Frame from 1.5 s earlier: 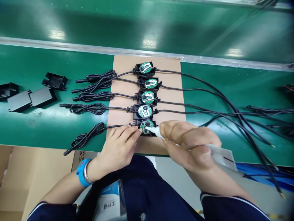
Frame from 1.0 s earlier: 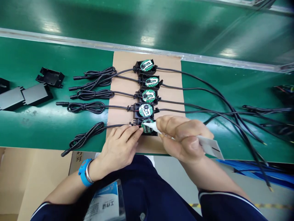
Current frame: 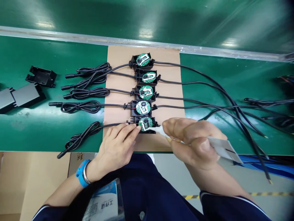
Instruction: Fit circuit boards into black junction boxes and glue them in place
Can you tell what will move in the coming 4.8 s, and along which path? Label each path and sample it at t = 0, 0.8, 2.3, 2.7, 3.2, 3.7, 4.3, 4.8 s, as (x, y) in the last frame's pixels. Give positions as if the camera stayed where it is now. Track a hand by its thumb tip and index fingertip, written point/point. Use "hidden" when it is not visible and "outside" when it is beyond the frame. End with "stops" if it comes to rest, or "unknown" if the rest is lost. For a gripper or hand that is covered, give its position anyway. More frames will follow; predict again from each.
white glue tube: (202, 142) (197, 140) (229, 54) (231, 60) stops
left hand: (131, 141)/(139, 128) (131, 141)/(138, 127) (121, 125)/(132, 117) (124, 124)/(127, 121) (137, 128)/(137, 122) (134, 124)/(135, 120) (129, 126)/(131, 124) (128, 122)/(129, 129)
right hand: (196, 139)/(191, 148) (191, 144)/(186, 147) (231, 42)/(244, 54) (159, 126)/(157, 124) (177, 138)/(158, 130) (155, 131)/(145, 125) (155, 128)/(141, 122) (152, 127)/(141, 124)

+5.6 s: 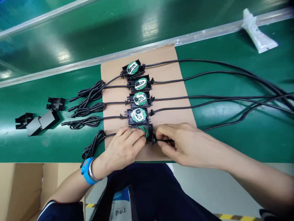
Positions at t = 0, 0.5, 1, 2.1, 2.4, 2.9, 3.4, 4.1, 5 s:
wired circuit board in black box: (143, 132) (141, 130) (142, 132) (138, 128) stops
left hand: (137, 142)/(145, 140) (136, 143)/(149, 134) (137, 144)/(150, 134) (125, 117)/(121, 119) (128, 116)/(125, 119) (127, 117)/(126, 117) (123, 118)/(126, 118) (127, 120)/(130, 119) (135, 122)/(145, 117)
right hand: (164, 140)/(163, 142) (161, 132)/(163, 140) (160, 132)/(156, 133) (161, 124)/(156, 131) (149, 121)/(149, 124) (145, 126)/(142, 125) (144, 124)/(141, 125) (146, 126)/(144, 125) (155, 114)/(157, 120)

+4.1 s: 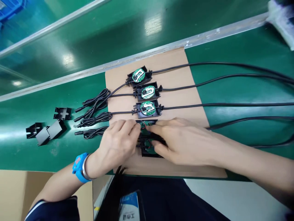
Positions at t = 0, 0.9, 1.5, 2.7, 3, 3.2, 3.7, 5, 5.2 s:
wired circuit board in black box: (146, 128) (149, 125) (148, 125) (147, 136) stops
left hand: (135, 131)/(138, 129) (144, 134)/(154, 128) (142, 135)/(155, 128) (133, 112)/(132, 114) (133, 115)/(130, 117) (132, 116)/(130, 118) (132, 117)/(132, 119) (140, 114)/(137, 114) (143, 119)/(143, 119)
right hand: (157, 139)/(154, 136) (166, 125)/(168, 131) (165, 125)/(160, 126) (180, 106)/(157, 107) unknown

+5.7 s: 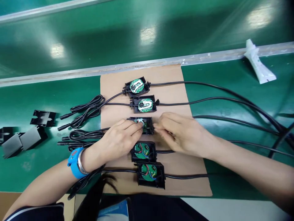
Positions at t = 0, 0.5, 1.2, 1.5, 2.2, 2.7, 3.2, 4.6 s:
wired circuit board in black box: (142, 125) (142, 126) (142, 126) (142, 124) (141, 125) (136, 133) (135, 132) (140, 133)
left hand: (137, 134)/(142, 132) (138, 134)/(149, 128) (138, 134)/(148, 126) (135, 134)/(149, 125) (134, 135)/(148, 128) (124, 132)/(126, 132) (123, 129)/(125, 128) (125, 111)/(126, 110)
right hand: (159, 126)/(161, 133) (157, 127)/(162, 135) (160, 128)/(161, 135) (158, 125)/(154, 128) (156, 124)/(151, 127) (138, 141)/(134, 134) (134, 139)/(138, 139) unknown

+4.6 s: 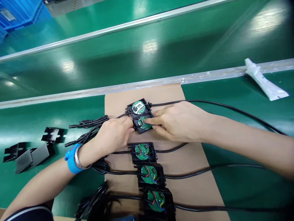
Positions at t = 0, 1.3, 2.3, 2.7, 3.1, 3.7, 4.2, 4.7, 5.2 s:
wired circuit board in black box: (144, 123) (144, 133) (146, 134) (146, 134) (145, 133) (146, 135) stops
wired circuit board in black box: (138, 108) (138, 108) (138, 108) (138, 108) (138, 108) (138, 108) (139, 110) (138, 114) (136, 114)
left hand: (130, 128)/(130, 127) (125, 142)/(137, 131) (144, 144)/(147, 141) (141, 143)/(149, 138) (140, 143)/(150, 133) (145, 144)/(151, 133) (121, 119)/(121, 121) (128, 118)/(126, 123) (126, 121)/(126, 123)

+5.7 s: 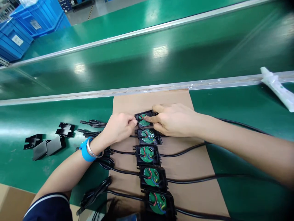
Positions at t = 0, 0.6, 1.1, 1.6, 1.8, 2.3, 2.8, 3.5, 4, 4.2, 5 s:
wired circuit board in black box: (148, 136) (148, 136) (148, 136) (148, 136) (148, 136) (148, 136) (148, 136) (148, 136) (148, 136) (148, 136) (145, 142)
wired circuit board in black box: (145, 120) (145, 118) (146, 119) (148, 119) (150, 117) (149, 117) (150, 117) (151, 115) (143, 120) (140, 118) (145, 125)
left hand: (134, 121)/(133, 127) (132, 119)/(129, 124) (134, 120)/(129, 122) (140, 123)/(143, 119) (143, 124)/(146, 122) (141, 124)/(146, 124) (142, 125)/(152, 119) (146, 125)/(152, 117) (130, 120)/(130, 121) (133, 120)/(133, 123) (131, 151)/(137, 144)
right hand: (154, 121)/(146, 120) (152, 121)/(147, 121) (154, 122)/(150, 122) (157, 120)/(145, 118) (163, 119)/(145, 107) (162, 116)/(163, 120) (162, 116)/(158, 118) (159, 114)/(157, 118) (142, 124)/(141, 118) (138, 125)/(141, 124) (141, 156)/(141, 142)

